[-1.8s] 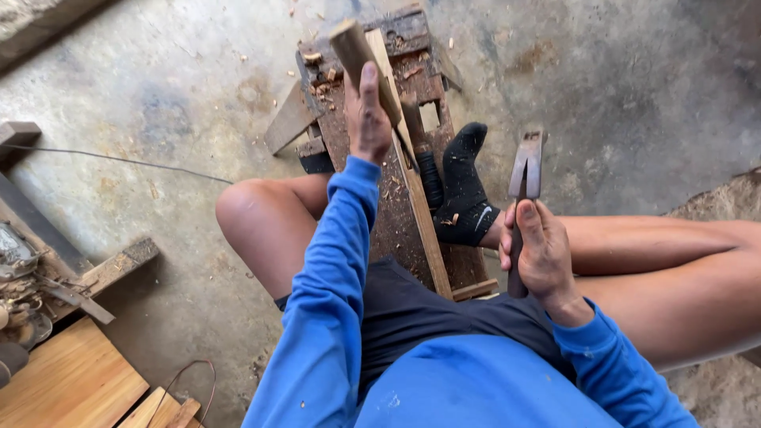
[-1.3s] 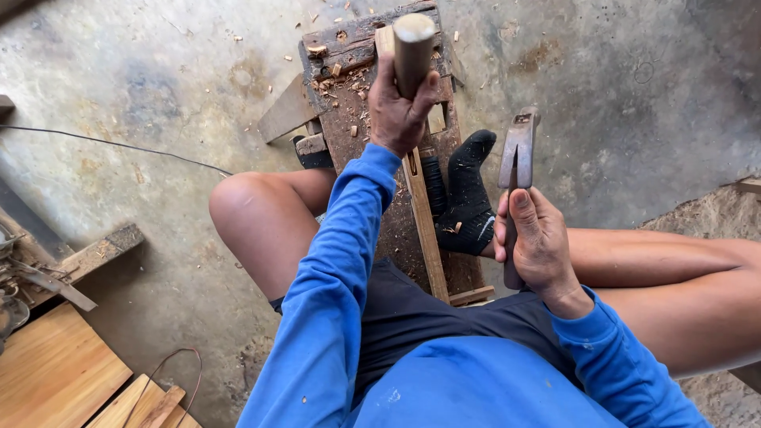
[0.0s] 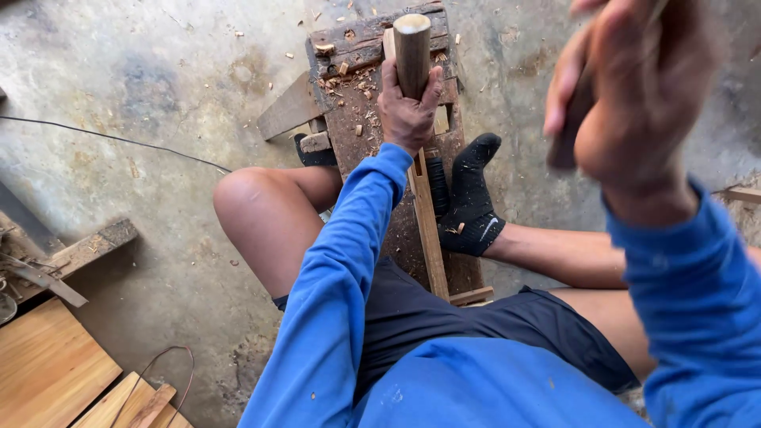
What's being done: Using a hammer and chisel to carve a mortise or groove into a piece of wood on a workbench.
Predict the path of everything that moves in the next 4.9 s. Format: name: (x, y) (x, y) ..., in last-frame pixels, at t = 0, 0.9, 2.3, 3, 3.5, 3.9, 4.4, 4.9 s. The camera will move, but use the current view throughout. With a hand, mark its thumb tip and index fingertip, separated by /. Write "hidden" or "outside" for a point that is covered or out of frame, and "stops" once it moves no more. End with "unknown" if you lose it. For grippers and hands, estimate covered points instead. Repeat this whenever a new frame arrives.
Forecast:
claw hammer: (583, 101) outside (547, 240) (564, 232) (462, 268) (460, 201) (410, 250) (428, 253)
chisel with plain wooden handle: (413, 78) (404, 81) (619, 331) (515, 246) (504, 231) (566, 257) (703, 315) hidden
left hand: (440, 72)/(411, 57) (443, 71)/(412, 57) (451, 140)/(433, 142) (388, 126)/(385, 123) (319, 188)/(314, 181) unknown
right hand: (637, 29)/(586, 26) (433, 46)/(478, 61) (537, 253)/(525, 252) (551, 285)/(549, 246) (477, 311)/(503, 242) (469, 244)/(481, 199) (414, 274)/(433, 258) (430, 273)/(449, 258)

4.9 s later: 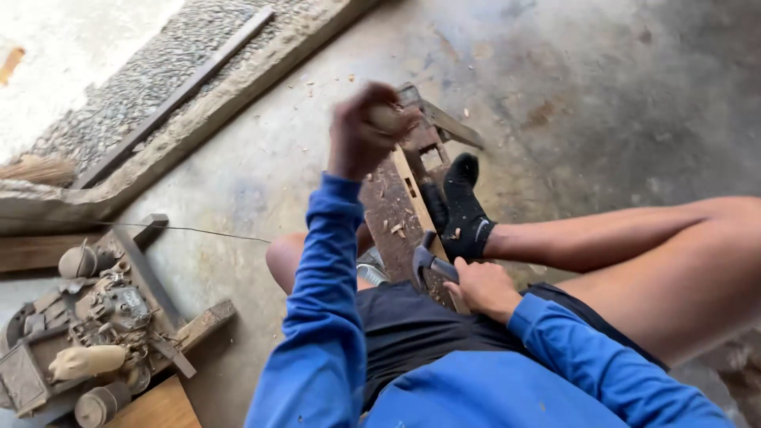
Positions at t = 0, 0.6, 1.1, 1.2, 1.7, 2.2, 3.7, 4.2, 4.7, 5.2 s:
claw hammer: (442, 270) (442, 267) (441, 268) (432, 266) (461, 224) (468, 225) (481, 268) (494, 257) (491, 249) (491, 240)
chisel with plain wooden handle: (383, 121) (365, 202) (372, 166) (375, 168) (397, 178) stops
wide chisel with black wrapped handle: (428, 190) (428, 190) (428, 190) (428, 190) (428, 190) hidden (388, 246) (366, 206) (368, 214) (394, 152)
left hand: (408, 121)/(393, 114) (408, 190)/(405, 190) (361, 141)/(348, 139) (367, 159)/(358, 142) (422, 181)/(404, 150) (415, 175)/(408, 149) (375, 224)/(386, 216) (384, 248)/(358, 193) (385, 222)/(371, 203) (395, 131)/(382, 132)
right hand: (446, 287)/(464, 274) (446, 285)/(464, 270) (442, 287)/(461, 272) (436, 283)/(457, 272) (453, 241)/(462, 243) (460, 243)/(468, 251) (470, 287)/(467, 288) (482, 268)/(479, 275) (482, 258)/(480, 263) (482, 255)/(476, 253)

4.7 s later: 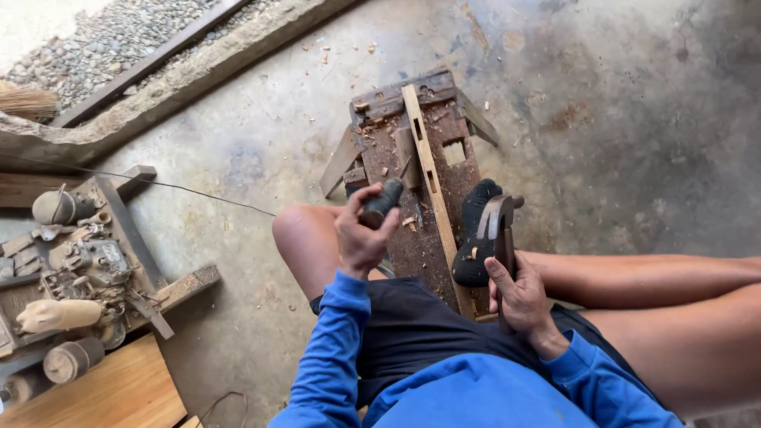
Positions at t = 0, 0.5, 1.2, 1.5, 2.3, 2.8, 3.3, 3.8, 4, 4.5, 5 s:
claw hammer: (502, 252) (504, 243) (506, 241) (504, 236) (495, 166) (474, 166) (482, 160) (459, 176) (468, 172) (485, 168) (497, 164)
wide chisel with black wrapped handle: (383, 202) (425, 138) (448, 131) (448, 139) (435, 140) (426, 141) (432, 136) (424, 132) (421, 130) (414, 126) (425, 142)
left hand: (395, 211)/(383, 188) (421, 114)/(406, 113) (468, 133)/(456, 122) (465, 142)/(452, 134) (455, 149)/(454, 128) (454, 155)/(447, 135) (460, 149)/(454, 123) (445, 167)/(440, 153) (440, 163)/(433, 146) (439, 132)/(431, 114) (452, 142)/(446, 128)
right hand: (491, 260)/(488, 264) (494, 258)/(486, 254) (494, 253)/(488, 254) (493, 254)/(487, 255) (475, 203)/(478, 175) (463, 196)/(478, 182) (469, 189)/(485, 185) (462, 192)/(484, 173) (451, 213)/(474, 187) (470, 205)/(491, 196) (484, 199)/(499, 192)

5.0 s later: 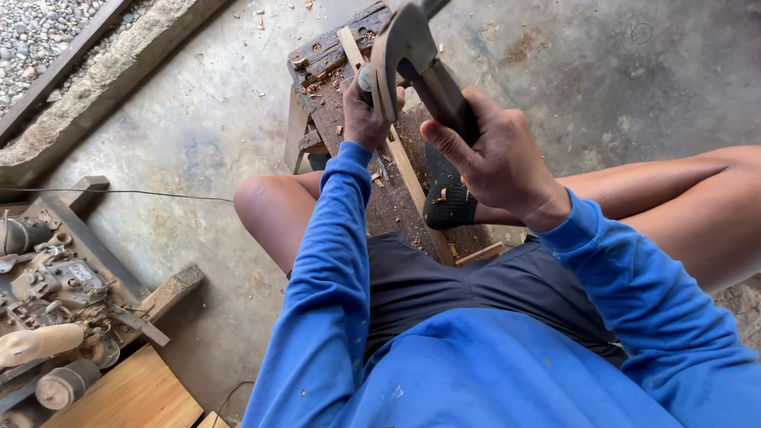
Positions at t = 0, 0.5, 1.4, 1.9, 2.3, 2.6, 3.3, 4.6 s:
claw hammer: (436, 90) (413, 64) (460, 88) (454, 86) (449, 83) (418, 95) (416, 102) (418, 92)
wide chisel with black wrapped handle: (367, 88) (379, 101) (364, 78) (373, 79) (381, 82) (373, 87) (358, 99) (385, 102)
left hand: (400, 86)/(392, 73) (406, 103)/(395, 90) (394, 76)/(383, 69) (399, 78)/(389, 72) (411, 80)/(399, 65) (410, 82)/(398, 50) (392, 100)/(385, 85) (408, 93)/(400, 75)
right hand: (429, 129)/(446, 123) (409, 112)/(438, 100) (449, 122)/(455, 131) (442, 121)/(449, 127) (435, 115)/(443, 120) (410, 125)/(436, 125) stops

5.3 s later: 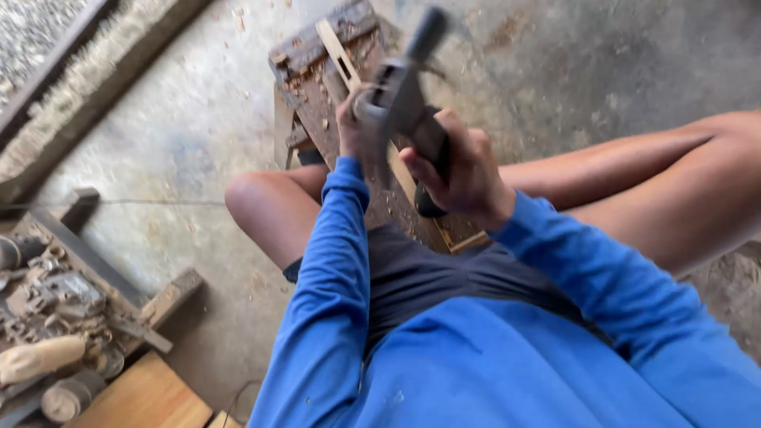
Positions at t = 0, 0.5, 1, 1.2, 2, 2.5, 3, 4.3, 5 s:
claw hammer: (416, 125) (477, 123) (451, 121) (441, 120) (435, 105) (446, 65) (438, 86) (465, 101) (418, 105)
wide chisel with black wrapped handle: (366, 107) (323, 73) (342, 98) (345, 106) (372, 107) (358, 76) (331, 85) (372, 107) (338, 99)
left hand: (385, 108)/(374, 84) (311, 63)/(273, 36) (368, 78)/(355, 81) (372, 85)/(359, 86) (389, 96)/(371, 82) (386, 71)/(364, 45) (358, 72)/(342, 69) (392, 100)/(375, 86) (362, 85)/(348, 85)
right hand: (400, 155)/(422, 136) (461, 146)/(462, 157) (446, 146)/(448, 159) (432, 144)/(435, 153) (384, 136)/(414, 104) (395, 112)/(418, 73) (421, 129)/(440, 130) (397, 157)/(427, 129) (407, 135)/(427, 128)

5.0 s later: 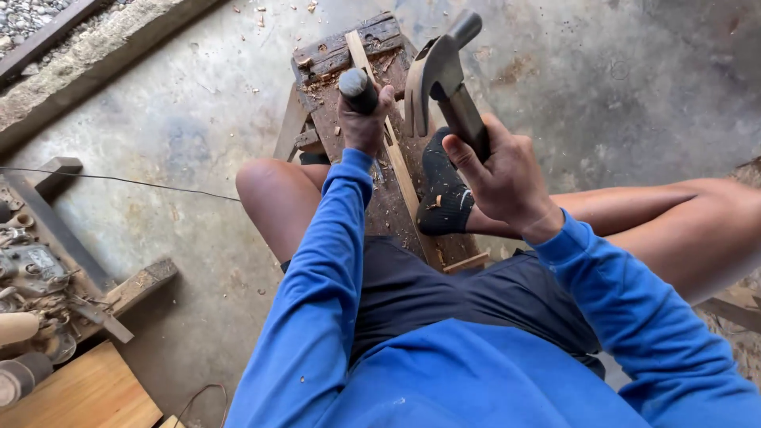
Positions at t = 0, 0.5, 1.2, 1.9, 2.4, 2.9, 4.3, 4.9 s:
claw hammer: (459, 112) (487, 111) (468, 113) (424, 125) (426, 91) (538, 140) (500, 145) (483, 145)
chisel with plain wooden handle: (357, 75) (357, 75) (357, 75) (357, 75) (357, 75) (357, 75) (354, 60) (372, 71)
wide chisel with black wrapped handle: (363, 97) (375, 112) (360, 88) (365, 100) (392, 96) (431, 83) (404, 77) (404, 77)
left hand: (389, 87)/(375, 85) (401, 106)/(390, 95) (387, 91)/(381, 87) (399, 95)/(385, 88) (405, 75)/(392, 59) (444, 98)/(455, 89) (355, 47)/(351, 39) (402, 69)/(389, 67)
right hand: (446, 139)/(461, 136) (451, 157)/(475, 120) (459, 145)/(468, 156) (418, 148)/(435, 127) (425, 123)/(456, 113) (524, 156)/(521, 171) (492, 160)/(489, 179) (477, 160)/(474, 174)

